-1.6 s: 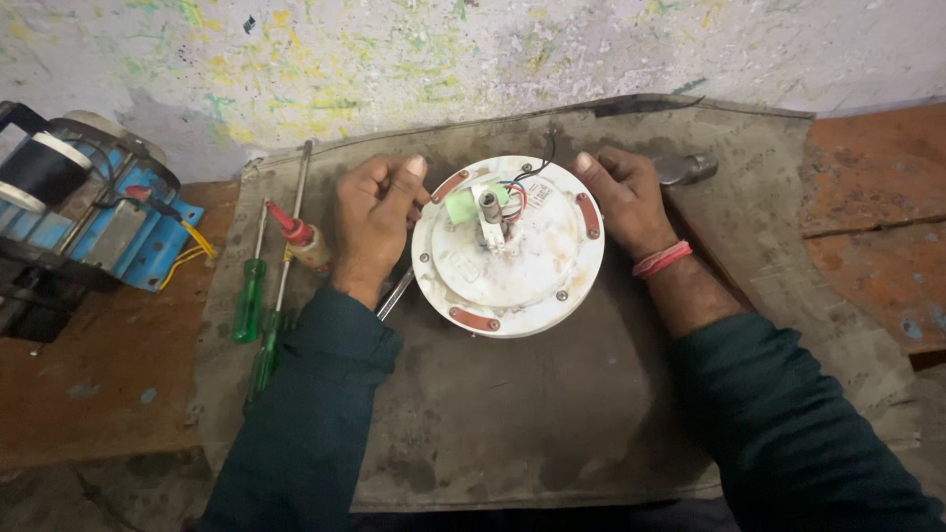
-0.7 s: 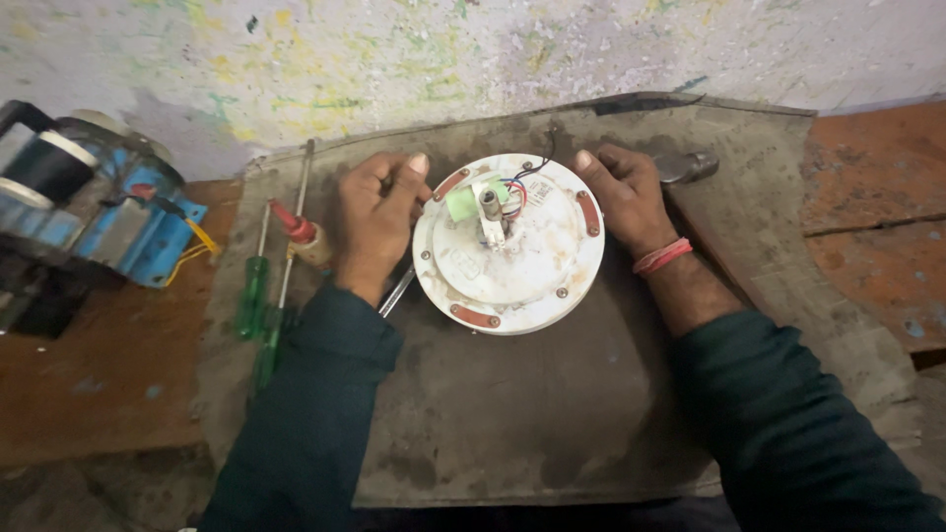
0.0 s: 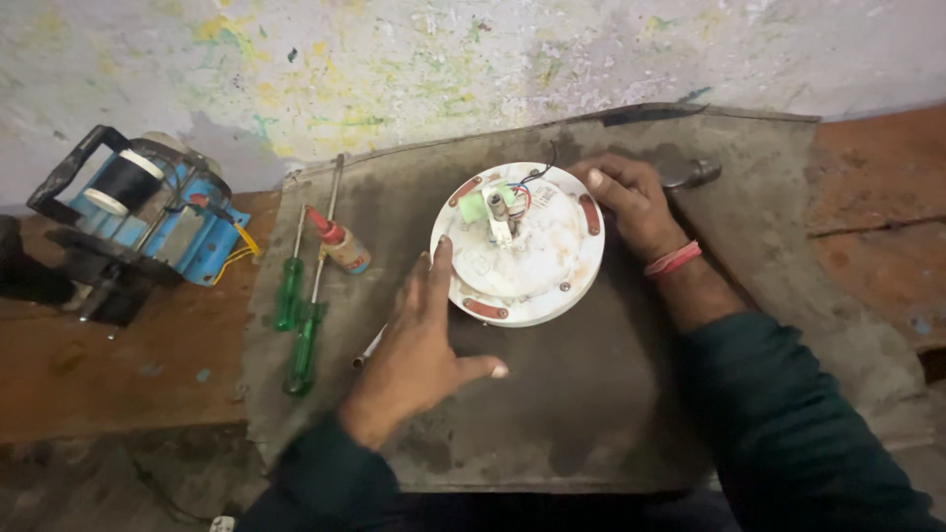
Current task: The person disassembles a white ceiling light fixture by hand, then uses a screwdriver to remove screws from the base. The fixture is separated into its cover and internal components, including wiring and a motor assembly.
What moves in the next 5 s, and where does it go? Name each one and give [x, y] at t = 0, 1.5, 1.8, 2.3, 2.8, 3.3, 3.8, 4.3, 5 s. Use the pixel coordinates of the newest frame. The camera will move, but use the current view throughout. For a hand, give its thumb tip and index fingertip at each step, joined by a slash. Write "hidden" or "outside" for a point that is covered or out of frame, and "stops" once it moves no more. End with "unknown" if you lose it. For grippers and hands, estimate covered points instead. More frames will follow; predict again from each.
round white fixture with gold ornament: [517, 244] [516, 239] [515, 235] [520, 234] [520, 234] [520, 231] [520, 231] [515, 237] [516, 222]
left hand: [500, 371]/[435, 241] [559, 176]/[482, 196] [479, 166]/[470, 141] [512, 192]/[524, 174] [516, 190]/[524, 159] [512, 188]/[547, 142] [533, 173]/[559, 117] [541, 175]/[544, 144] [520, 165]/[502, 166]
right hand: [588, 176]/[565, 179] [554, 205]/[557, 164] [549, 180]/[540, 172] [550, 180]/[549, 179] [550, 176]/[553, 178] [553, 177]/[538, 162] [556, 175]/[542, 165] [551, 177]/[541, 166] [552, 160]/[531, 142]

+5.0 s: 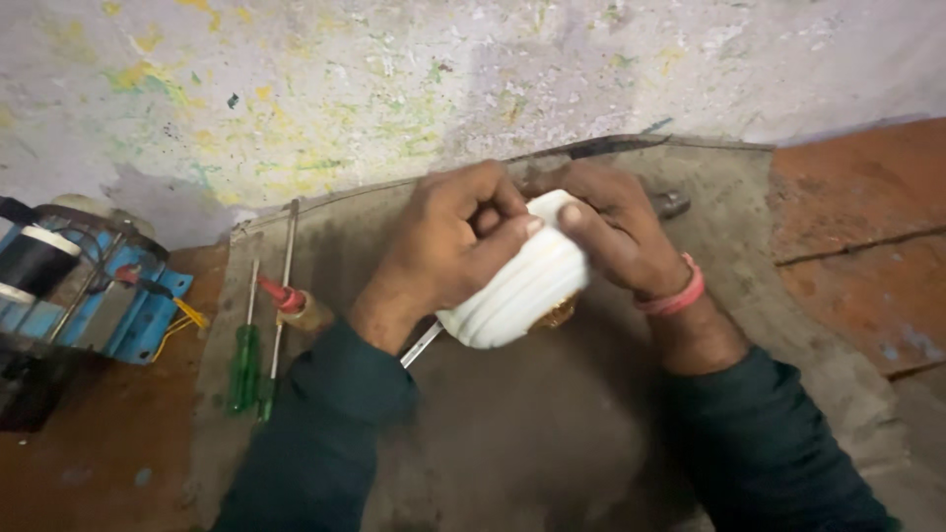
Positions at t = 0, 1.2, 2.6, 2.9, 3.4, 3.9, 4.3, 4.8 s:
round white fixture with gold ornament: [517, 272] [545, 241] [545, 223] [527, 235] [545, 245] stops
left hand: [530, 221]/[510, 222] [478, 331]/[489, 262] [525, 271]/[476, 201] [512, 274]/[483, 184] [530, 280]/[496, 187] stops
right hand: [562, 216]/[534, 194] [631, 159]/[584, 173] [625, 158]/[563, 163] [606, 163]/[569, 182] [557, 160]/[593, 169] [590, 177]/[588, 171] [568, 184]/[592, 177] [562, 180]/[595, 180]

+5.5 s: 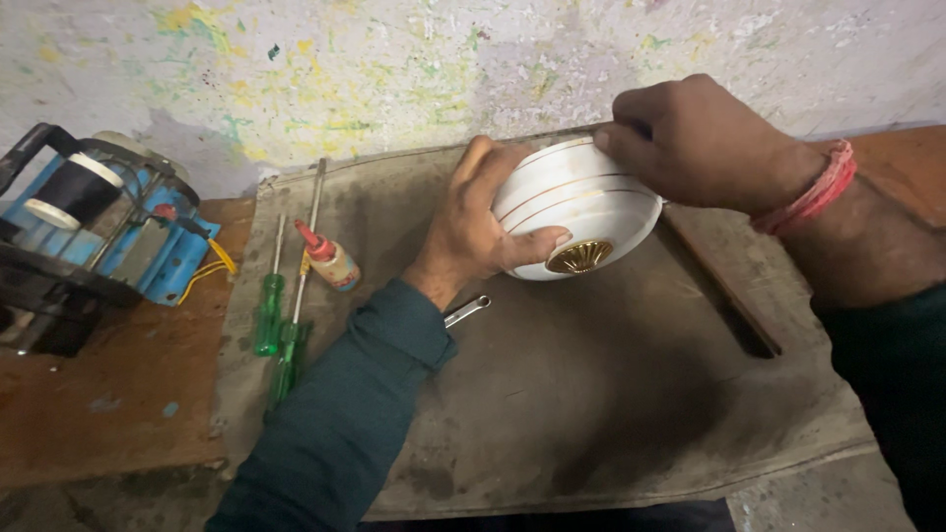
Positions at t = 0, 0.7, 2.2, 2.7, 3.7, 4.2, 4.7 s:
round white fixture with gold ornament: [575, 207] [579, 203] [569, 195] [589, 187] [583, 206] [580, 193] [575, 194]
left hand: [562, 240]/[531, 149] [563, 238]/[531, 149] [550, 226]/[523, 151] [540, 263]/[510, 188] [601, 218]/[559, 143] [577, 189]/[535, 122] [571, 192]/[531, 127]
right hand: [600, 139]/[627, 141] [620, 137]/[610, 119] [460, 335]/[438, 303] [634, 179]/[656, 120] [603, 115]/[632, 127] [606, 121]/[614, 108] [585, 105]/[611, 116]

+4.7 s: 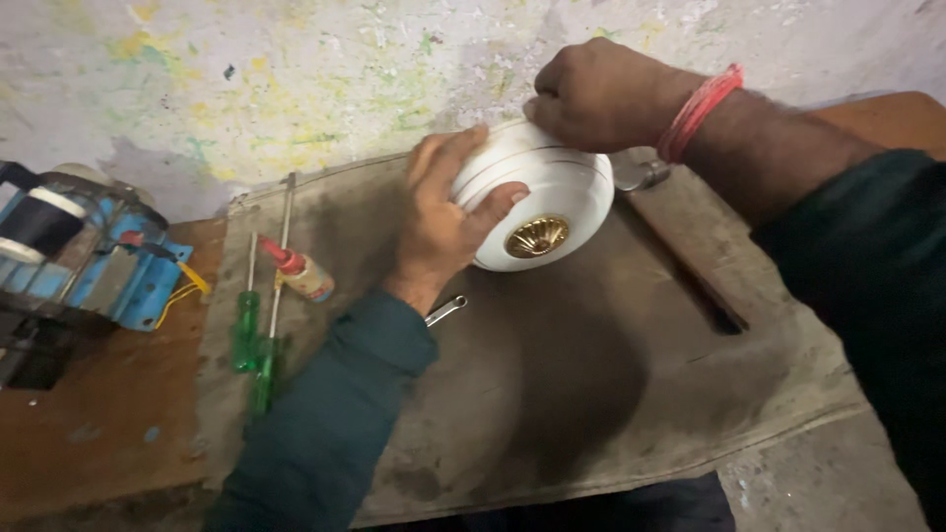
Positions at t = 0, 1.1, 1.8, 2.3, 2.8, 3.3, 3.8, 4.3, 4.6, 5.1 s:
round white fixture with gold ornament: [531, 195] [527, 196] [528, 197] [528, 197] [523, 190] [492, 171] stops
left hand: [523, 194]/[479, 134] [521, 195]/[477, 132] [523, 194]/[478, 131] [520, 197]/[475, 136] [514, 176]/[474, 121] [463, 130]/[445, 148] [464, 64]/[437, 58] [366, 67]/[369, 93] [345, 47]/[357, 77] [499, 83]/[497, 72]
right hand: [532, 110]/[559, 117] [532, 114]/[552, 121] [548, 113]/[545, 109] [540, 119]/[548, 112] [545, 211]/[531, 206] [430, 277]/[429, 268] outside [511, 509]/[531, 516] outside outside/[512, 500]

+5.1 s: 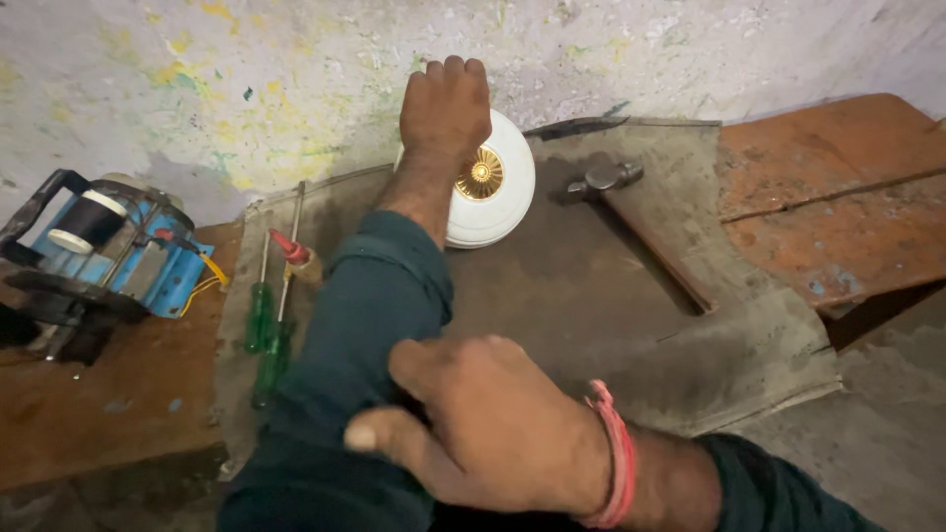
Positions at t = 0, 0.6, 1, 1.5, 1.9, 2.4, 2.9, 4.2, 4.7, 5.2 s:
round white fixture with gold ornament: [467, 177] [467, 177] [467, 177] [467, 177] [467, 177] [467, 177] [465, 172] [503, 208] [498, 229] [497, 211]
left hand: [467, 92]/[466, 83] [375, 73]/[374, 83] [347, 79]/[347, 88] [623, 260]/[577, 276] [703, 459]/[668, 466] [704, 471]/[690, 460] [493, 236]/[464, 196] [438, 207]/[410, 156] [488, 176]/[495, 144] [480, 152]/[495, 139]
right hand: [383, 442]/[438, 418] [443, 483]/[427, 471] [409, 471]/[385, 474] [528, 45]/[526, 82] [538, 80]/[554, 86] [571, 70]/[557, 91] [519, 104]/[493, 104] [571, 146]/[531, 158] [502, 129]/[499, 127] [493, 140]/[498, 125]

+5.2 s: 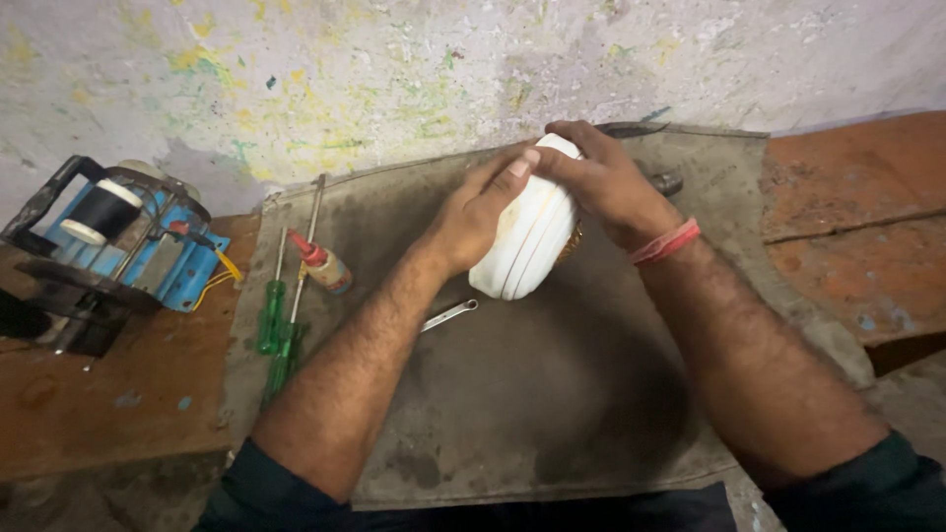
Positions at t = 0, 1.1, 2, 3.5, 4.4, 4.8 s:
left hand: [521, 166]/[536, 149] [509, 165]/[528, 167] [516, 155]/[510, 114] [505, 252]/[462, 197] [480, 257]/[472, 189] [285, 273]/[279, 273]
right hand: [536, 153]/[540, 132] [551, 187]/[543, 158] [529, 185]/[540, 140] [575, 233]/[567, 177] [590, 220]/[556, 177] [604, 213]/[565, 173]

